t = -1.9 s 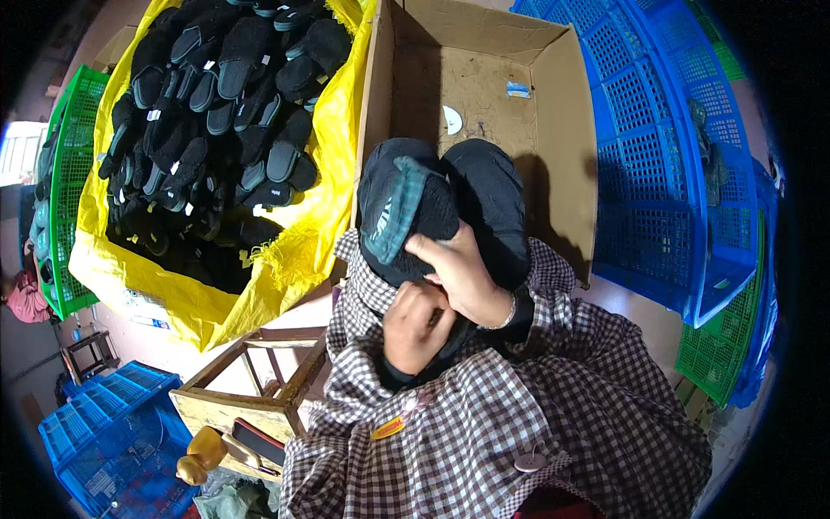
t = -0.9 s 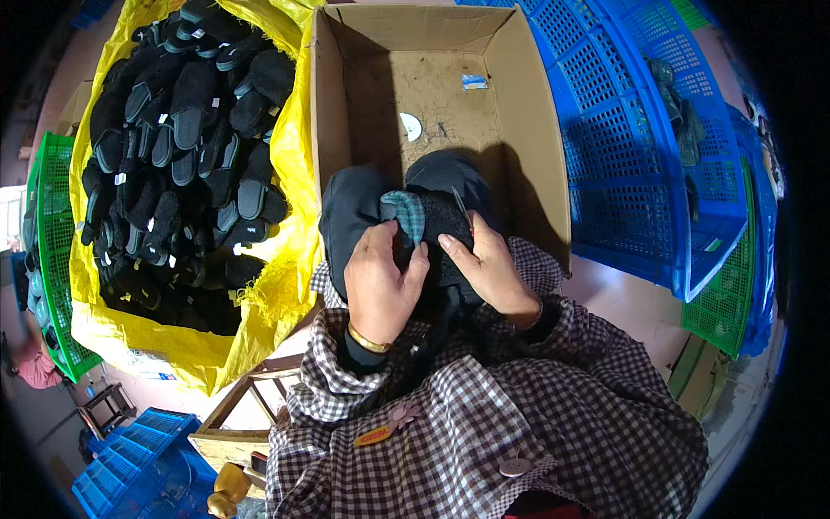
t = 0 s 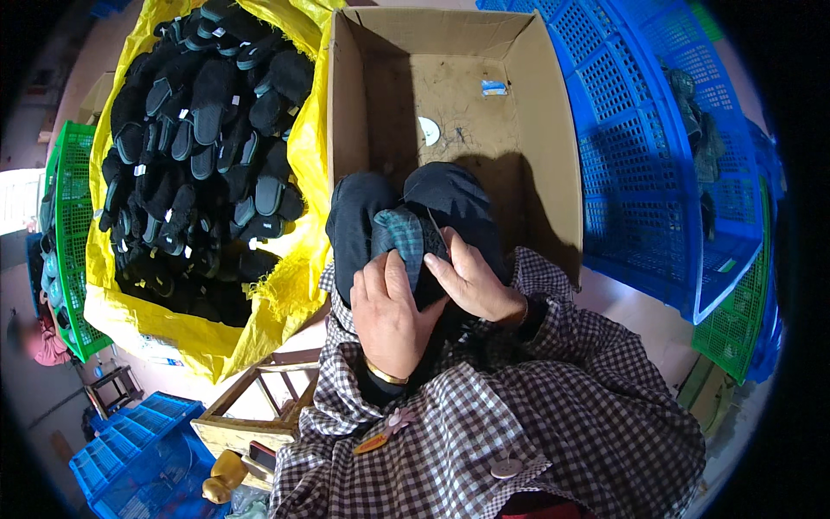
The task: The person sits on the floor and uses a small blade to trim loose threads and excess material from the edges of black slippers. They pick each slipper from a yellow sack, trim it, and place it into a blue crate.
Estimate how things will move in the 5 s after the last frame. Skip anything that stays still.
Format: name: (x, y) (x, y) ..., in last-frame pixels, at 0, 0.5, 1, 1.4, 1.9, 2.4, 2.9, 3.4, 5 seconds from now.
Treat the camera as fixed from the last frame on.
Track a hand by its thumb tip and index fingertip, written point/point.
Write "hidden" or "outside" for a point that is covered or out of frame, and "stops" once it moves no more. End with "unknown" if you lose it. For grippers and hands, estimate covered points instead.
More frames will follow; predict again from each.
green plaid slipper with black fleece lining: (407, 253) (425, 285) (446, 297) (444, 303) (441, 294) (441, 266) (426, 206) (426, 206) (423, 192)
red-handled thread snips: (437, 230) (461, 260) (460, 268) (449, 271) (453, 272) (456, 243) (447, 158) (429, 153) (430, 131)
left hand: (434, 298)/(396, 253) (405, 339)/(401, 287) (424, 329)/(436, 276) (418, 325)/(432, 286) (407, 302)/(419, 275) (409, 272)/(412, 245) (396, 201)/(391, 172) (389, 199)/(387, 166) (400, 170)/(392, 154)
right hand: (426, 258)/(426, 233) (434, 290)/(430, 240) (458, 325)/(450, 254) (458, 323)/(449, 263) (461, 305)/(457, 255) (456, 261)/(462, 224) (429, 188)/(449, 161) (416, 195)/(434, 160) (429, 161)/(443, 144)

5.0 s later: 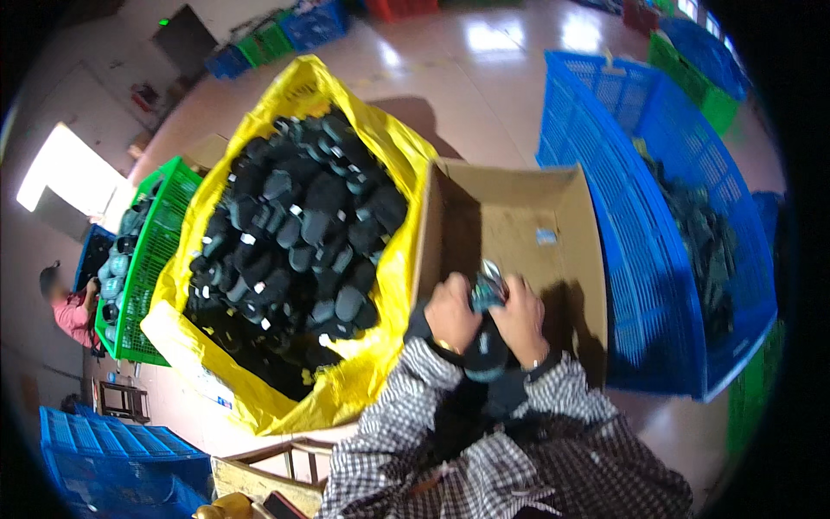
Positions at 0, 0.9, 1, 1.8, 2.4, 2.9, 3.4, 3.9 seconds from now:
green plaid slipper with black fleece lining: (485, 324) (493, 349) (494, 351) (483, 367) (487, 372) (491, 355) (485, 371) (480, 373)
red-handled thread snips: (497, 276) (519, 311) (512, 318) (514, 332) (520, 334) (521, 314) (515, 329) (511, 342)
left hand: (470, 305)/(467, 291) (471, 335)/(480, 314) (475, 340)/(483, 320) (493, 382)/(509, 355) (507, 380)/(518, 367) (520, 359)/(529, 339) (500, 384)/(513, 359) (492, 392)/(500, 365)
right hand: (493, 300)/(505, 287) (509, 324)/(512, 324) (501, 326)/(504, 328) (513, 336)/(511, 336) (512, 338)/(514, 345) (518, 325)/(516, 332) (512, 336)/(510, 342) (502, 345)/(509, 346)

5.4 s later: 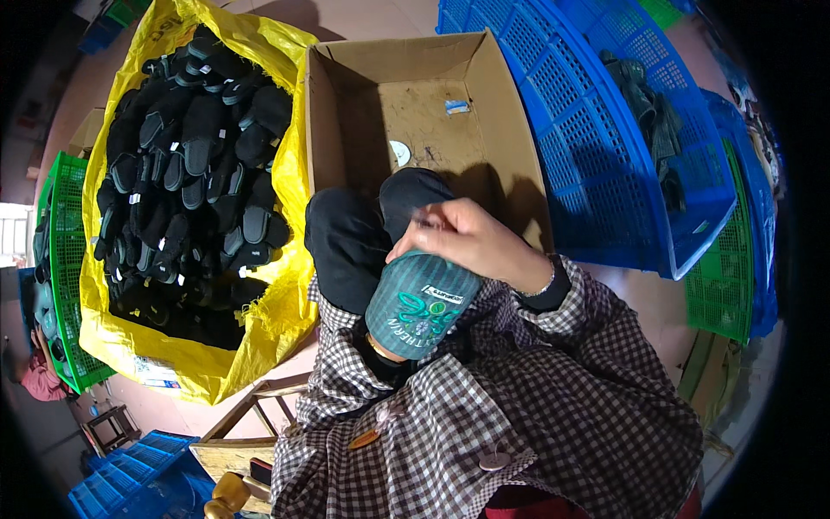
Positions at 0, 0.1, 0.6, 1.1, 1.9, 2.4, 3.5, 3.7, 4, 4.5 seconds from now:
green plaid slipper with black fleece lining: (420, 301) (419, 299) (415, 299) (430, 241) (427, 235) (598, 110) hidden hidden hidden hidden
green plaid slipper with black fleece lining: (258, 208) (258, 208) (258, 208) (258, 208) (258, 208) (258, 208) (297, 218) (274, 231) (307, 257) (435, 306)
red-handled thread snips: (431, 221) (424, 197) (472, 187) (513, 180) (521, 185) hidden hidden hidden (435, 178) (477, 272)
left hand: (426, 259)/(449, 241) (425, 257)/(448, 239) (432, 274)/(453, 247) (394, 297)/(407, 265) (341, 257)/(354, 236) (273, 256)/(287, 240) (313, 234)/(300, 239) (293, 254)/(287, 250) (312, 329)/(295, 292) (429, 307)/(424, 275)
right hand: (410, 240)/(407, 251) (413, 218)/(403, 243) (457, 315)/(425, 256) (499, 210)/(482, 197) (513, 193)/(495, 204) (625, 170)/(617, 150) (470, 211)/(469, 220) (469, 202)/(464, 214) (408, 198)/(400, 165) (467, 318)/(448, 279)

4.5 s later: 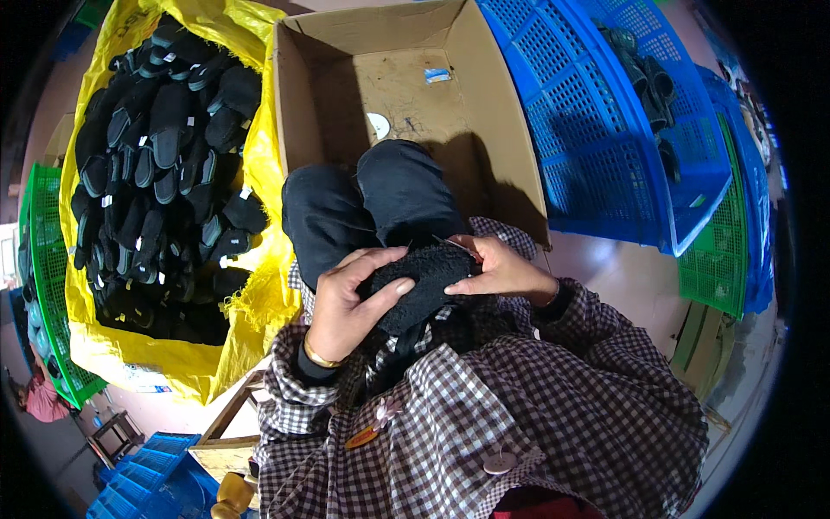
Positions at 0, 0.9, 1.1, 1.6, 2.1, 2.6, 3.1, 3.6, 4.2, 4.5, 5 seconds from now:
green plaid slipper with black fleece lining: (415, 285) (425, 291) (425, 289) (421, 276) (357, 270) (363, 266) (392, 295) stops
red-handled thread snips: (456, 247) (438, 251) (434, 243) (453, 204) (428, 197) (425, 198) (425, 214) (416, 224) (403, 240) (411, 237) (411, 234)
left hand: (409, 286)/(402, 253) (414, 244)/(408, 243) (406, 238)/(405, 237) (420, 290)/(394, 224) (356, 242)/(384, 219) (358, 237)/(392, 222) (376, 251)/(384, 239) (380, 237)/(371, 231) (359, 231)/(360, 237) (359, 231)/(360, 232) (365, 242)/(364, 241)
right hand: (449, 294)/(428, 255) (441, 261)/(469, 250) (441, 243)/(464, 240) (442, 221)/(443, 226) (402, 226)/(408, 207) (400, 213)/(403, 190) (412, 245)/(407, 209) (402, 242)/(407, 210) (402, 254)/(433, 232) (411, 252)/(444, 230) (413, 251)/(445, 229)

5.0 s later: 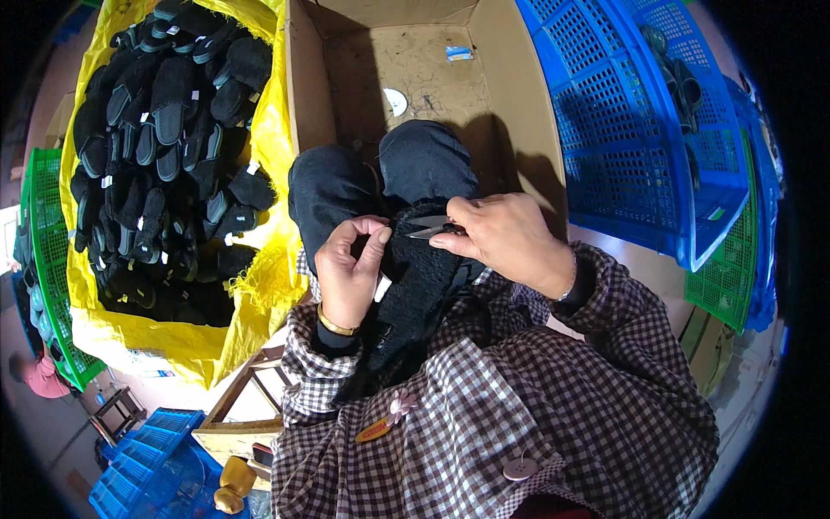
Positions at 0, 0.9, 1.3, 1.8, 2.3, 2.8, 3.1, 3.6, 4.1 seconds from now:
green plaid slipper with black fleece lining: (411, 288) (423, 278) (447, 200) (435, 228) (409, 231) (378, 234) (398, 241) (428, 248) (428, 233)
red-handled thread snips: (434, 227) (468, 191) (536, 158) (468, 225) (431, 238) (402, 197) (425, 193) (481, 205) (452, 189)
left hand: (384, 232)/(382, 231) (429, 273)/(402, 233) (486, 274)/(496, 254) (426, 211)/(421, 206) (396, 226)/(381, 235) (393, 260)/(374, 235) (398, 306)/(378, 254) (430, 290)/(422, 255) (432, 274)/(407, 247)
right hand: (436, 246)/(471, 224) (474, 193)/(475, 219) (520, 194)/(504, 176) (451, 256)/(469, 209) (420, 272)/(427, 228) (386, 243)/(380, 215) (400, 234)/(406, 216) (448, 244)/(456, 216) (448, 254)/(434, 207)

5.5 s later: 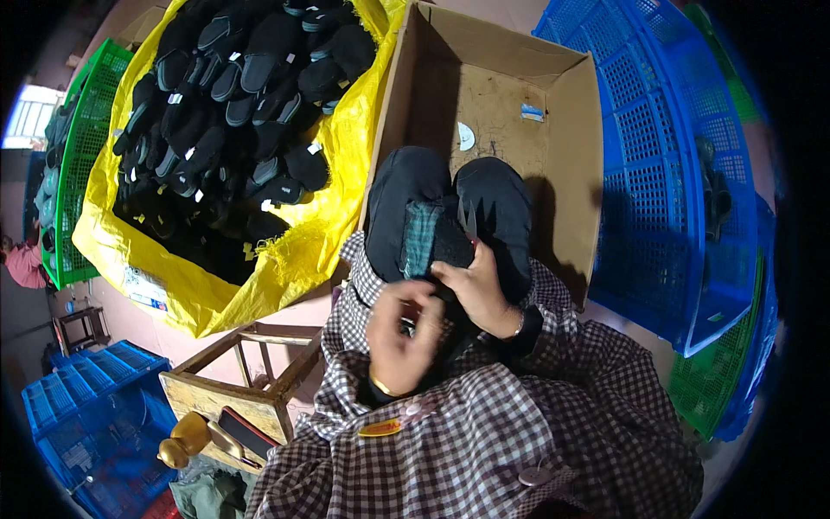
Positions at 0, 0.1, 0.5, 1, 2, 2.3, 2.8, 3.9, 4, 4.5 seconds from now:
green plaid slipper with black fleece lining: (432, 244) (431, 246) (437, 248) (426, 247) (473, 302) (477, 289) (472, 273) (473, 236) (469, 236) (465, 237)
red-handled thread snips: (469, 227) (468, 233) (470, 262) (442, 237) hidden hidden hidden hidden hidden hidden
left hand: (434, 307)/(424, 288) (422, 281)/(397, 256) (426, 282)/(411, 258) (439, 284)/(419, 268) (438, 325)/(471, 270) (445, 306)/(465, 259) (443, 279)/(456, 249) (460, 214)/(439, 187) (451, 216)/(436, 190) (450, 209)/(455, 176)
right hand: (428, 264)/(434, 240) (431, 263)/(437, 238) (450, 285)/(474, 268) (430, 274)/(431, 236) (477, 330)/(484, 261) (478, 318)/(489, 258) (475, 280)/(488, 242) (485, 205)/(496, 190) (485, 215)/(496, 201) (468, 256)/(480, 250)

